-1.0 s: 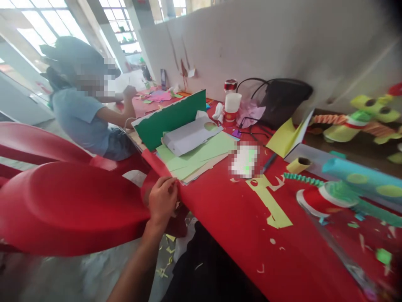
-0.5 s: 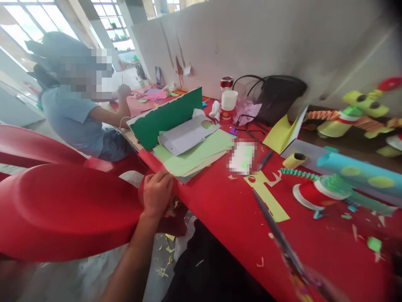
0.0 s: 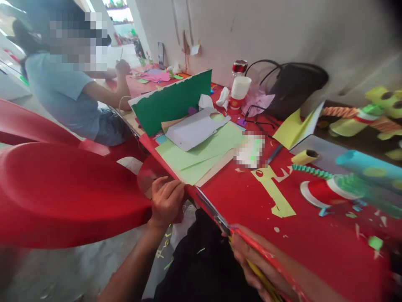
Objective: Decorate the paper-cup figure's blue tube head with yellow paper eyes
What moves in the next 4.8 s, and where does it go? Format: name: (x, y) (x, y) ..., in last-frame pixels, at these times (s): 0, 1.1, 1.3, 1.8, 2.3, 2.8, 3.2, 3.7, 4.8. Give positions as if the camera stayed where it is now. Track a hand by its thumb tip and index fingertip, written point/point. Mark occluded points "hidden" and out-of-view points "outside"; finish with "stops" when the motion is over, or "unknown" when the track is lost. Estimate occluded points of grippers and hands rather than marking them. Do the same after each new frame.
scissors with red and yellow handles: (236, 237) (242, 225) (242, 222) (244, 223) (244, 222) (246, 223) (248, 215) (252, 214) (249, 203)
left hand: (182, 188)/(187, 186) (179, 175)/(182, 176) (181, 176)/(184, 176) (197, 183)/(200, 180) (196, 184)/(200, 182) (196, 186)/(200, 184) (196, 187)/(200, 184) (196, 189)/(201, 187) (194, 189)/(195, 184)
right hand: (233, 236)/(223, 246) (241, 216)/(239, 236) (243, 213)/(238, 233) (245, 212)/(242, 238) (244, 212)/(240, 234) (242, 211)/(243, 233) (241, 204)/(247, 224) (241, 203)/(251, 225) (241, 191)/(254, 216)

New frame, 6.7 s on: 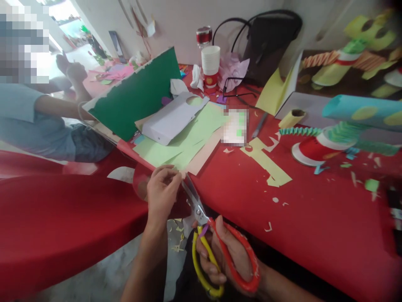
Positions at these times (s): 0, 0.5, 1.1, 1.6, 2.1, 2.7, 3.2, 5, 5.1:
scissors with red and yellow handles: (209, 230) (204, 229) (199, 228) (296, 245) (340, 220) (395, 229) (395, 229) (361, 295) (360, 296)
small pale paper eye piece: hidden (185, 173) (184, 175) (196, 171) hidden hidden (370, 250) (301, 205) (301, 205)
left hand: (179, 174)/(181, 176) (181, 175)/(182, 177) (182, 174)/(182, 177) (196, 173)/(194, 174) (285, 197)/(295, 198) (338, 258)/(363, 275) (395, 271)/(388, 240) (317, 205)/(295, 208) (317, 206)/(295, 208)
right hand: (225, 211)/(202, 250) (218, 216)/(196, 250) (208, 218)/(190, 250) (289, 252)/(279, 222) (342, 231)/(331, 207) (359, 250)/(324, 242) (368, 242)/(345, 231) unknown

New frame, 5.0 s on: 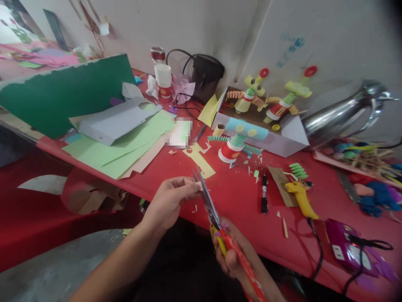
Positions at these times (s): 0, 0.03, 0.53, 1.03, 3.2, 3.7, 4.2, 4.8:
scissors with red and yellow handles: (221, 234) (221, 235) (221, 235) (221, 235) hidden hidden hidden (213, 235)
small pale paper eye piece: (199, 186) (199, 186) (198, 186) (196, 186) (188, 184) stops
left hand: (205, 184)/(198, 189) (205, 184)/(198, 189) (203, 187)/(199, 189) (199, 184)/(197, 188) (192, 183)/(188, 187) (191, 182)/(188, 186) (190, 181)/(186, 184) (190, 183)/(188, 187)

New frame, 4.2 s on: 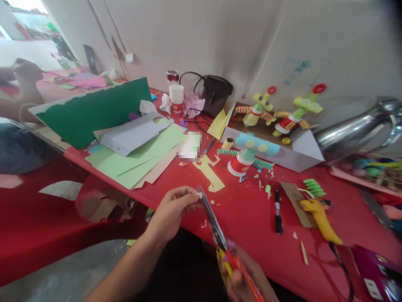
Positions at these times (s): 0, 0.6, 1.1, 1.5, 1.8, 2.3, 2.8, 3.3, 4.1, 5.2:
scissors with red and yellow handles: hidden (226, 254) (225, 256) (224, 257) (224, 257) (228, 258) (251, 234) (261, 219) (266, 219) (276, 217)
small pale paper eye piece: (200, 195) (199, 195) (197, 193) (196, 194) (196, 194) (197, 192) (189, 192) (190, 194) hidden (206, 199)
beige paper offcut with a hole: hidden hidden hidden hidden hidden (195, 186) (167, 169) stops
left hand: (202, 194)/(198, 197) (202, 196)/(199, 200) (199, 195)/(196, 197) (197, 194)/(195, 197) (197, 192)/(195, 196) (197, 192)/(195, 195) (189, 191)/(188, 195) (187, 194)/(189, 196) (188, 206)/(193, 206) (197, 197)/(200, 188)

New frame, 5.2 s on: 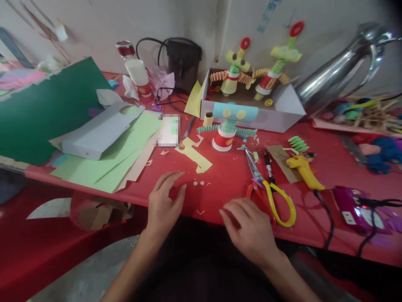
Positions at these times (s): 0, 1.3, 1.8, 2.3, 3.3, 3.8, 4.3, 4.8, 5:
stack of light green and beige paper sheets: (113, 159) (113, 159) (113, 159) (113, 159) (113, 159) (113, 159) (109, 159) (105, 158) (105, 158)

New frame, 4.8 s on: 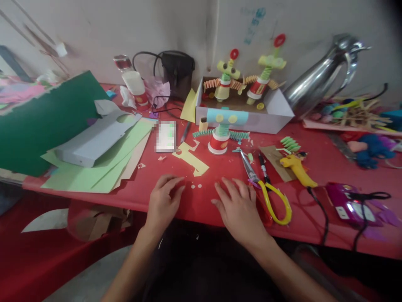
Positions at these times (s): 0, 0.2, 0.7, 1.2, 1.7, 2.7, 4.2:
black marker pen: (263, 167) (263, 167) (263, 167) (276, 160) (294, 149) (277, 140) (233, 181)
left hand: (181, 184)/(183, 179) (190, 184)/(193, 180) (197, 180)/(198, 183) (200, 180)/(203, 183) (204, 185)/(208, 188) unknown
right hand: (215, 199)/(214, 185) (224, 196)/(219, 187) (272, 186)/(267, 182) (263, 167)/(258, 164) (290, 156)/(286, 140) (256, 129)/(257, 122) (291, 175)/(286, 163)

